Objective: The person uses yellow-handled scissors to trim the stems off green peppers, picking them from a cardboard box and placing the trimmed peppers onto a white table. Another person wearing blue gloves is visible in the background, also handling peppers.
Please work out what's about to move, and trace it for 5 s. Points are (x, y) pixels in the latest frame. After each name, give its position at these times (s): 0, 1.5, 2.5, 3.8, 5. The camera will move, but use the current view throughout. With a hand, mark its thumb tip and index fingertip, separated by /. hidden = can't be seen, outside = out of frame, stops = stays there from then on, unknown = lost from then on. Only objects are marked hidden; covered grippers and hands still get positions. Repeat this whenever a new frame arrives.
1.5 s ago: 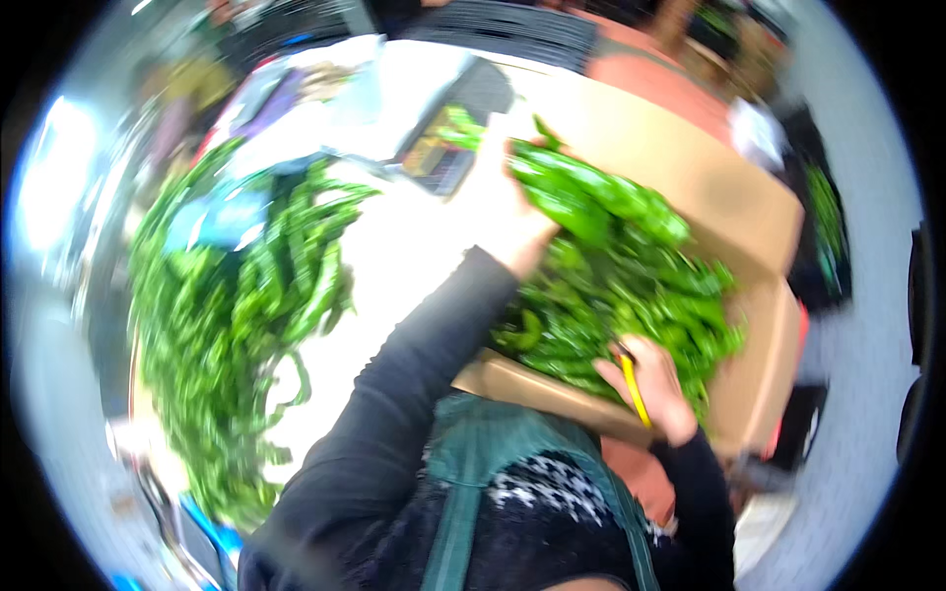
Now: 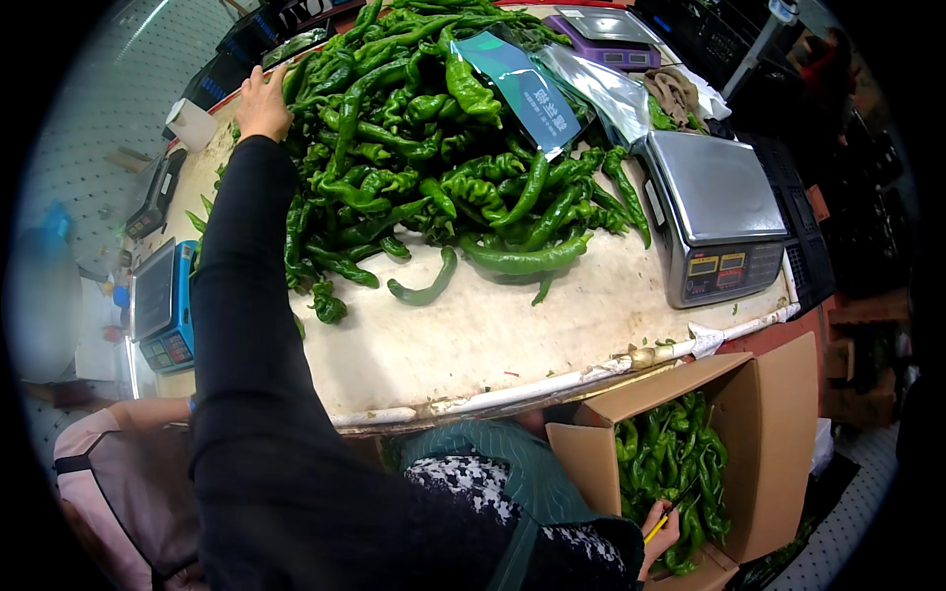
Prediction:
yellow and orange handled scissors: (661, 522) (697, 588) (728, 564) (750, 476) (754, 475)
cardboard box of green peppers: (683, 470) (666, 475) (678, 453) (637, 436) (637, 424)
left hand: (285, 110)/(283, 65) outside (624, 580)/(606, 559) (600, 588)/(580, 570) outside
right hand: (661, 502)/(659, 506) (702, 569)/(709, 566) (737, 554)/(745, 550) (748, 470)/(745, 462) (753, 466)/(742, 467)

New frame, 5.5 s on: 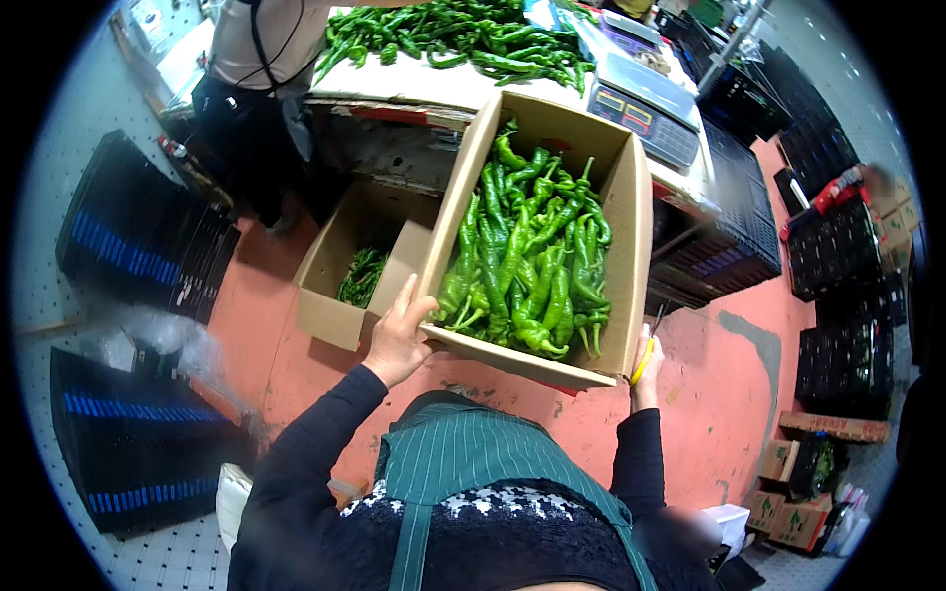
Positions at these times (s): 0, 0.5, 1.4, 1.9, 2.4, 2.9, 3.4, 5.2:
yellow and orange handled scissors: (647, 352) (638, 349) (633, 344) (632, 353) (652, 350) (676, 214) (610, 148) (613, 150)
cardboard box of green peppers: (532, 244) (540, 246) (545, 249) (554, 258) (575, 242) (588, 227) (561, 233) (554, 224)
left hand: (427, 338)/(433, 307) (417, 338)/(428, 304) (414, 336)/(420, 303) (446, 362)/(444, 316) (612, 337)/(597, 299) (605, 343)/(596, 309) (620, 346)/(603, 319) (498, 283)/(462, 262)
right hand: (644, 325)/(635, 333) (638, 322)/(632, 329) (632, 322)/(637, 328) (631, 335)/(637, 334) (639, 336)/(637, 333) (664, 209)/(669, 198) (600, 151)/(605, 139) (606, 156)/(607, 143)

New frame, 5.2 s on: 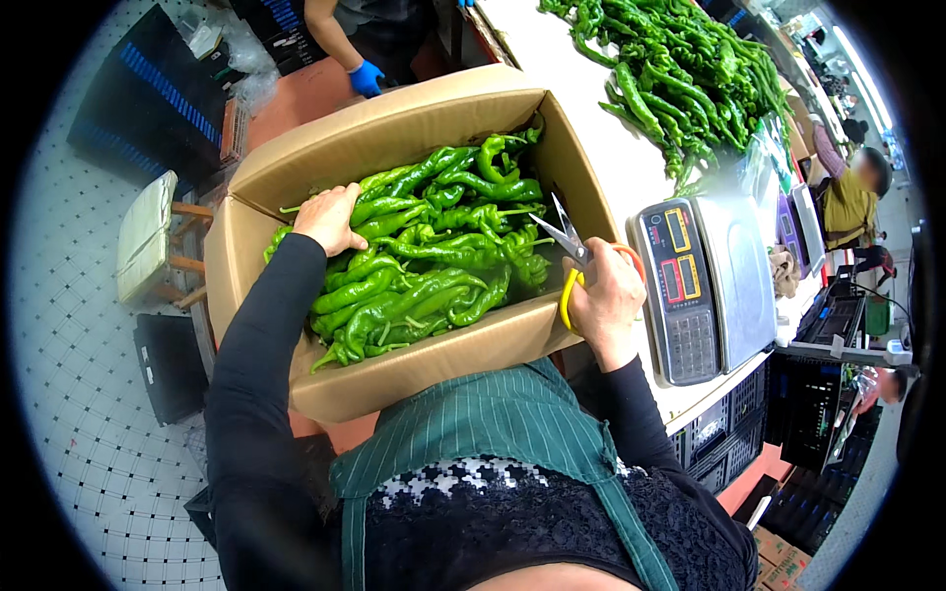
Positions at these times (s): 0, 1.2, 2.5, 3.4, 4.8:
yellow and orange handled scissors: (587, 264) (557, 251) (518, 189) (497, 141) (471, 80)
cardboard box of green peppers: (418, 248) (400, 203) (393, 161) (390, 144) (388, 130)
bunch of green peppers: (370, 210) (361, 180) (398, 123) (397, 99) (333, 72)
left hand: (359, 244)/(352, 198) (349, 212)/(340, 174) (380, 151)/(381, 108) (381, 123)/(371, 86) (258, 70)/(295, 45)
right hand: (572, 260)/(589, 249) (537, 268)/(560, 231) (506, 213)/(523, 172) (487, 160)/(503, 130) (444, 70)/(480, 106)

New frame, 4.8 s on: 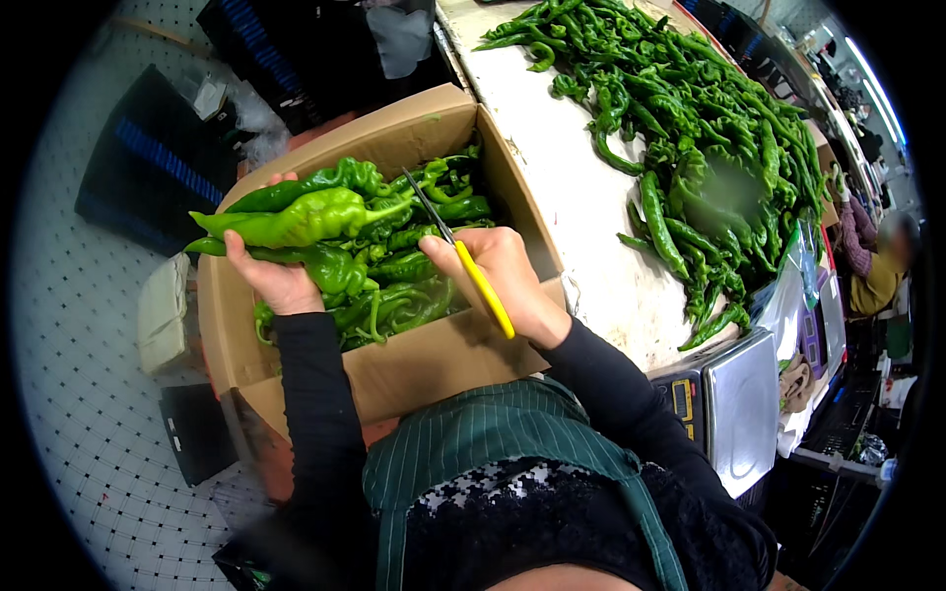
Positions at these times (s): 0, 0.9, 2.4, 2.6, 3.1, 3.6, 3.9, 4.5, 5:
yellow and orange handled scissors: (460, 251) (435, 250) (479, 276) (473, 249) (479, 273) (490, 257) (497, 247) (529, 234) (523, 233)
bunch of green peppers: (307, 222) (308, 232) (320, 179) (342, 180) (371, 127) (711, 108) hidden hidden hidden
left hand: (220, 233)/(264, 180) (216, 241)/(267, 180) (235, 176)/(283, 130) (253, 177)/(303, 128) (283, 94)/(350, 70) (702, 66)/(695, 63) (596, 29)/(601, 24) (411, 224)/(410, 165) (451, 206)/(481, 191)
right hand: (425, 243)/(471, 280) (410, 208)/(421, 279) (452, 263)/(478, 307) (450, 232)/(477, 284) (485, 218)/(438, 266) (470, 225)/(434, 252) (502, 205)/(460, 234) (540, 196)/(506, 214) (526, 200)/(496, 217)

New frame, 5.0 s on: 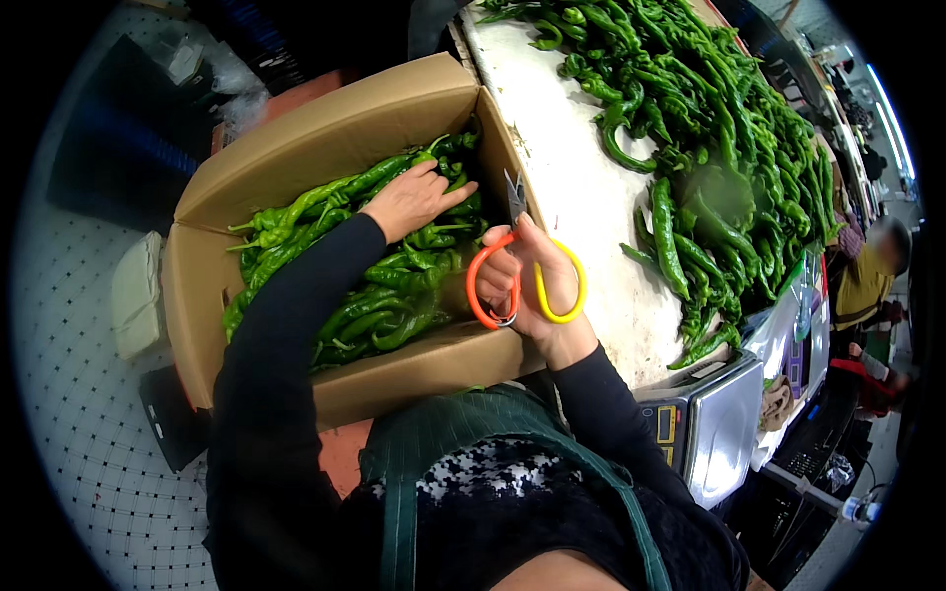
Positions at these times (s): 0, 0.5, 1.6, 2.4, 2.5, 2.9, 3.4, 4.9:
long dark green pepper: hidden (409, 162) (423, 165) (403, 121) (389, 120) (321, 124) (278, 90) hidden
left hand: (439, 199)/(474, 184) (361, 207)/(370, 155) (399, 188)/(400, 165) (377, 166)/(367, 143) (364, 167)/(355, 146) (285, 155)/(284, 140) (256, 104)/(263, 91) (376, 215)/(405, 158)
right hand: (529, 215)/(494, 236) (518, 218)/(489, 244) (508, 221)/(483, 248) (516, 218)/(490, 240) (518, 217)/(492, 239) (525, 220)/(495, 239) (521, 235)/(492, 253) (508, 221)/(482, 244)

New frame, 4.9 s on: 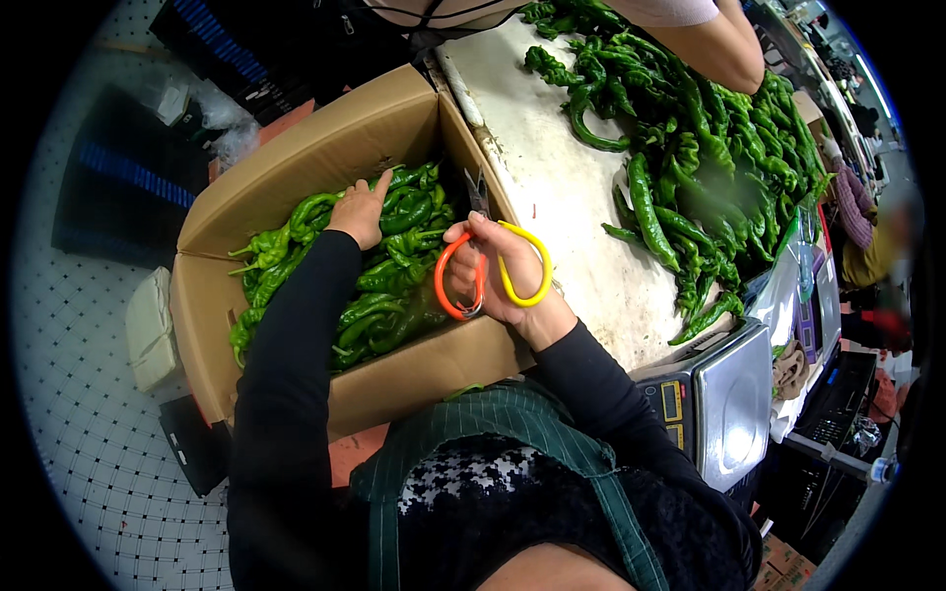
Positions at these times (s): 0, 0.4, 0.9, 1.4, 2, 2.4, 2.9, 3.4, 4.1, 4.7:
yellow and orange handled scissors: (488, 248) (481, 248) (429, 237) (443, 238) (450, 252) (404, 289) (388, 272) (411, 278) (439, 271) hidden
bunch of curly green peppers: (370, 199) (329, 178) (323, 178) (305, 200) (212, 196) (242, 223) (236, 240) (241, 244) (268, 190) (618, 123)
left hand: (364, 226)/(385, 169) (301, 232)/(301, 147) (293, 239)/(264, 148) (271, 253)/(244, 173) (270, 216)/(240, 186) (232, 204)/(239, 193) (249, 222)/(224, 204) (272, 247)/(236, 199) (341, 205)/(299, 135) (630, 131)/(624, 125)
right hand: (476, 213)/(453, 237) (467, 221)/(444, 246) (399, 230)/(440, 240) (400, 236)/(438, 256) (408, 236)/(410, 250) (368, 297)/(413, 289) (348, 260)/(390, 290) (384, 252)/(399, 302) (434, 206)/(408, 279) (412, 231)/(389, 239)

